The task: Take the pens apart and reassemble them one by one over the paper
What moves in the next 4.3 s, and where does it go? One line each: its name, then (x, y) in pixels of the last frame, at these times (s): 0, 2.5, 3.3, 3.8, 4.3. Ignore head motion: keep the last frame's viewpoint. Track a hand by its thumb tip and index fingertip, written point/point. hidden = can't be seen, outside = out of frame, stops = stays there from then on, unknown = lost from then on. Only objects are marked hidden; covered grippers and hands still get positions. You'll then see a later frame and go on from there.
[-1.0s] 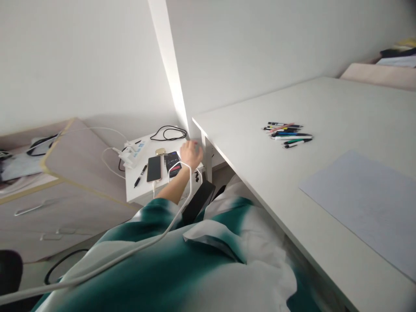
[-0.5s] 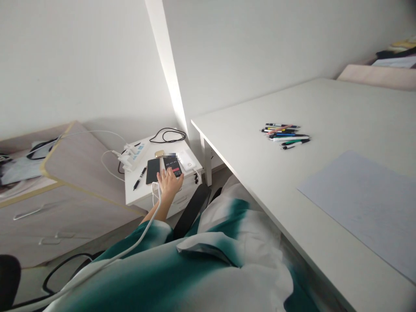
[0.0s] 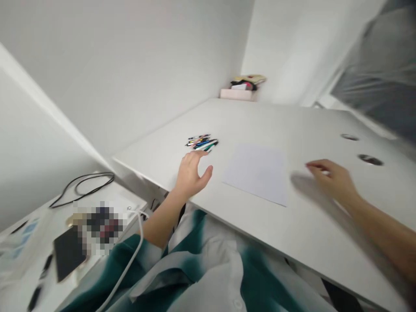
left hand: (210, 166)/(209, 154) (225, 221)/(237, 199) unknown

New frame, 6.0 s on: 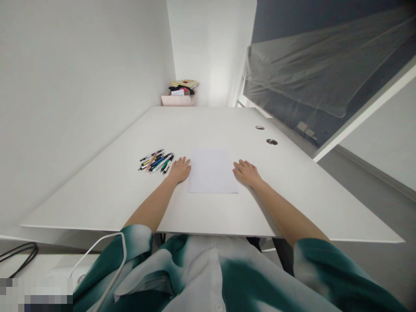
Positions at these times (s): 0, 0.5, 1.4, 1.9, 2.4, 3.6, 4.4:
white pen with black grip: (168, 165) (168, 165) (168, 165) (168, 163) (168, 161) (211, 164) (211, 163)
left hand: (189, 166)/(190, 160) (188, 166)/(189, 160) (188, 166)/(189, 161) (180, 162)/(181, 160) (170, 162)/(168, 163) (206, 162)/(204, 163) (199, 163)/(197, 162)
right hand: (235, 170)/(234, 164) (236, 170)/(234, 164) (235, 170)/(233, 165) (235, 170)/(234, 165) (235, 170)/(233, 165) (222, 162)/(222, 161) (224, 165)/(225, 164)

